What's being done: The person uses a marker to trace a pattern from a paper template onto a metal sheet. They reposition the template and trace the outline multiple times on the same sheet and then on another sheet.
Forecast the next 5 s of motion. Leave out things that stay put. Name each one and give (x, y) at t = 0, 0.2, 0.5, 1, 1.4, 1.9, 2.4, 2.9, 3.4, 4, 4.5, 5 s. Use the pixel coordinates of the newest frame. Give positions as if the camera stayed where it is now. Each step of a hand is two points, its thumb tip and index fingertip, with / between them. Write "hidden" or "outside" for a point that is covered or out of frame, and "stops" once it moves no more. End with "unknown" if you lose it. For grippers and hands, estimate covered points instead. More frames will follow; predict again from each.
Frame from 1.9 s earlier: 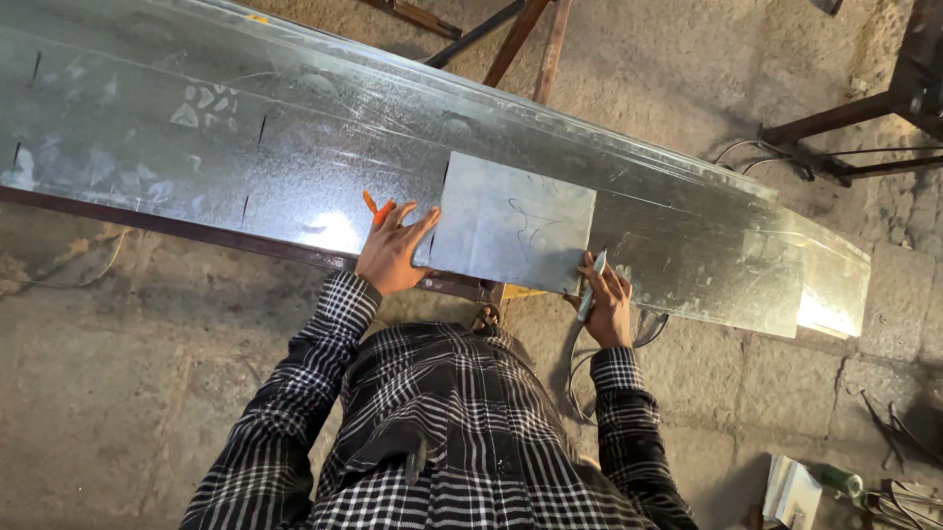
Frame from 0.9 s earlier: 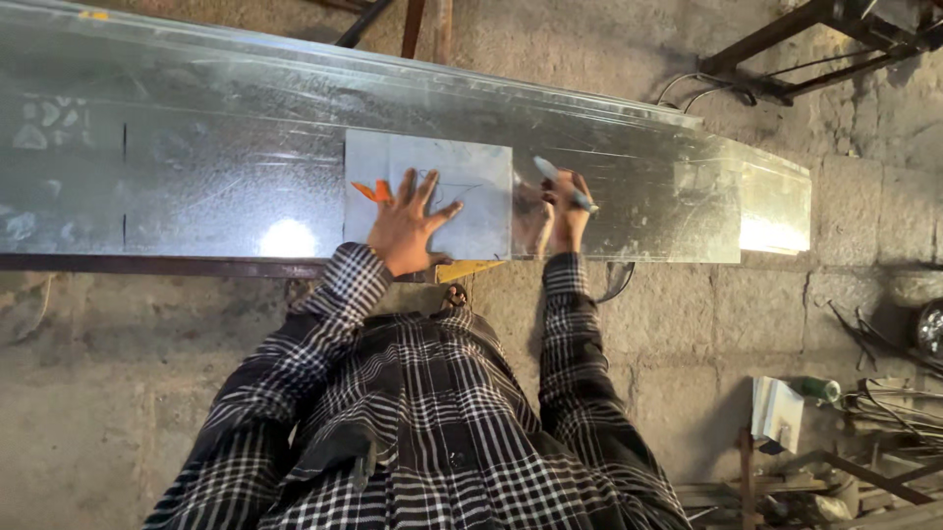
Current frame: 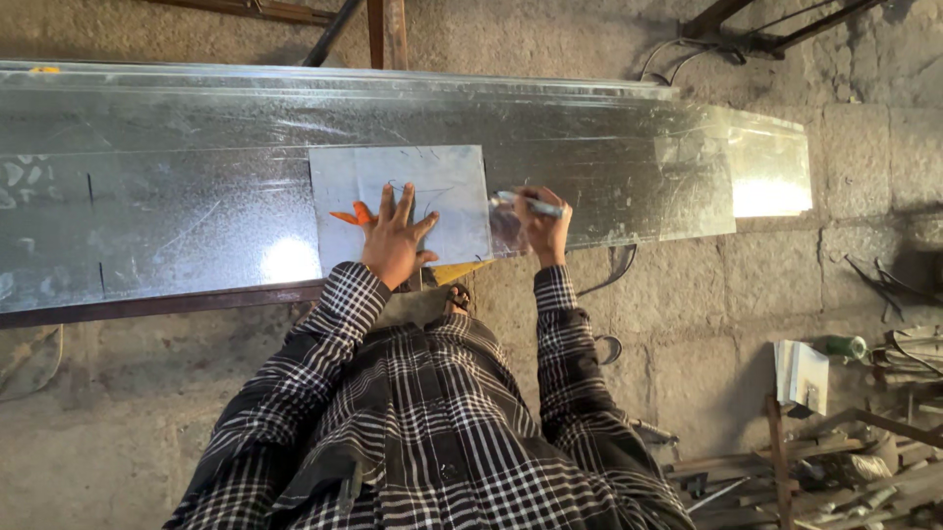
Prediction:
pale rectangular template: (401, 208) (399, 206) (398, 204) (398, 204) (396, 206) (395, 202) (396, 199) (391, 213) (383, 219) (250, 229) (373, 231) (394, 227)
grey marker pen: (529, 205) (525, 236) (521, 239) (519, 179) (507, 170) (519, 229) (517, 233) (523, 255) (514, 266) (427, 259) (468, 263) (488, 265)
small orange tool: (354, 215) (352, 214) (351, 212) (350, 213) (349, 214) (347, 213) (349, 209) (306, 260) (266, 308) (98, 245) (314, 241) (249, 259)
long narrow metal sheet: (253, 219) (253, 219) (253, 219) (253, 219) (253, 219) (253, 219) (253, 219) (253, 219) (229, 226) (290, 229) (240, 235) (240, 235)
left hand: (434, 261)/(435, 215) (432, 260)/(434, 215) (433, 258)/(434, 212) (432, 260)/(431, 213) (430, 259)/(432, 212) (430, 258)/(430, 213) (431, 255)/(430, 211) (249, 277)/(229, 285) (230, 284)/(227, 292) (214, 246)/(182, 215) (400, 248)/(378, 211) (328, 301)/(304, 238)
right hand: (519, 198)/(519, 194) (514, 228)/(515, 222) (507, 233)/(511, 229) (509, 174)/(511, 167) (492, 167)/(498, 155) (508, 223)/(510, 218) (502, 231)/(507, 223) (507, 260)/(515, 236) (512, 260)/(507, 255) (407, 272)/(416, 247) (448, 292)/(455, 255) (470, 283)/(480, 256)

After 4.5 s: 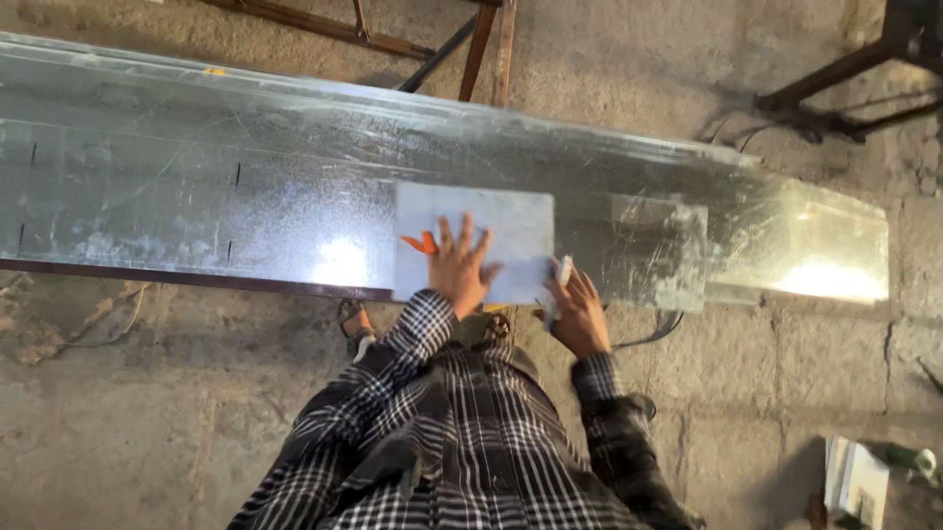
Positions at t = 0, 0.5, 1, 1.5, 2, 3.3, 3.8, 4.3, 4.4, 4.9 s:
pale rectangular template: (474, 244) (497, 244) (497, 241) (501, 239) (501, 236) (507, 239) (492, 235) stops
grey marker pen: (558, 290) (579, 296) (580, 293) (582, 294) (583, 295) (595, 296) (602, 220) (604, 219) (605, 233) (605, 284)
small orange tool: (421, 243) (366, 248) (367, 246) (373, 244) (370, 243) (374, 244) (452, 231) stops
left hand: (497, 264)/(483, 227) (422, 300)/(418, 239) (426, 296)/(413, 231) (431, 294)/(416, 229) (427, 295)/(416, 229) (438, 297)/(422, 231) (514, 282)/(527, 232) (514, 279)/(525, 229) (514, 279)/(526, 229) (507, 272)/(526, 232)
right hand: (533, 315)/(548, 280) (556, 310)/(573, 286) (561, 311)/(573, 285) (564, 309)/(575, 287) (565, 306)/(575, 287) (574, 301)/(588, 280) (598, 213)/(600, 210) (591, 214)/(595, 211) (591, 223)/(593, 223) (590, 279)/(595, 274)

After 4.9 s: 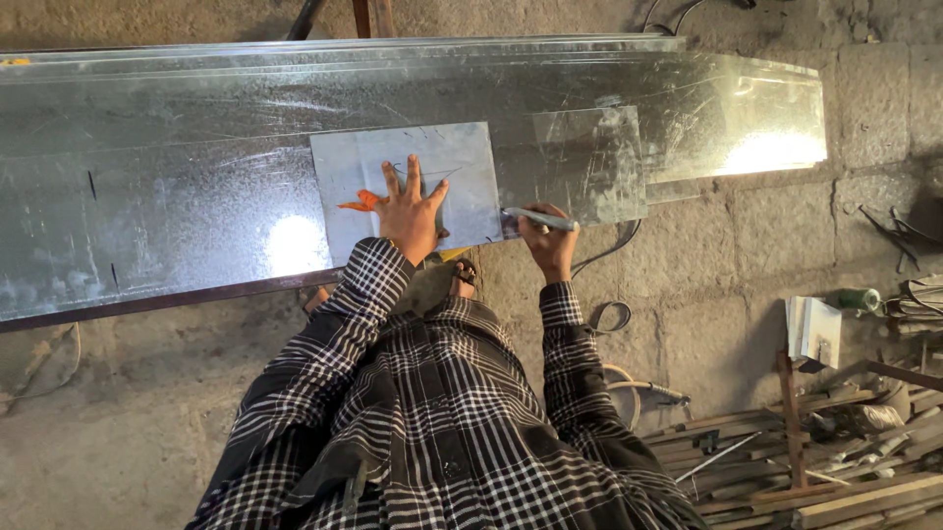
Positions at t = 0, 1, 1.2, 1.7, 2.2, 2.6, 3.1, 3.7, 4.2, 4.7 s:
pale rectangular template: (407, 190) (402, 189) (402, 188) (402, 188) (405, 190) (408, 196) (431, 200) (432, 204) (425, 194) (409, 207)
grey marker pen: (539, 218) (535, 212) (536, 221) (537, 201) (523, 143) (535, 160) (328, 121) (319, 143) (379, 40) (552, 233)
small orange tool: (361, 202) (358, 202) (357, 201) (359, 201) (360, 202) (363, 208) (388, 201) (392, 205) (390, 205) (349, 220)
left hand: (436, 229)/(445, 182) (436, 234)/(443, 184) (442, 235)/(442, 184) (439, 232)/(443, 182) (443, 236)/(443, 182) (447, 240)/(444, 186) (455, 224)/(451, 196) (458, 206)/(452, 170) (458, 226)/(464, 185) (445, 255)/(437, 195)
right hand: (523, 217)/(527, 210) (521, 207)/(523, 206) (519, 218)/(523, 217) (526, 193)/(527, 184) (507, 135)/(510, 128) (512, 152)/(513, 152) (331, 148)/(329, 140) (331, 170)/(333, 146) (363, 70)/(363, 54) (531, 240)/(545, 205)

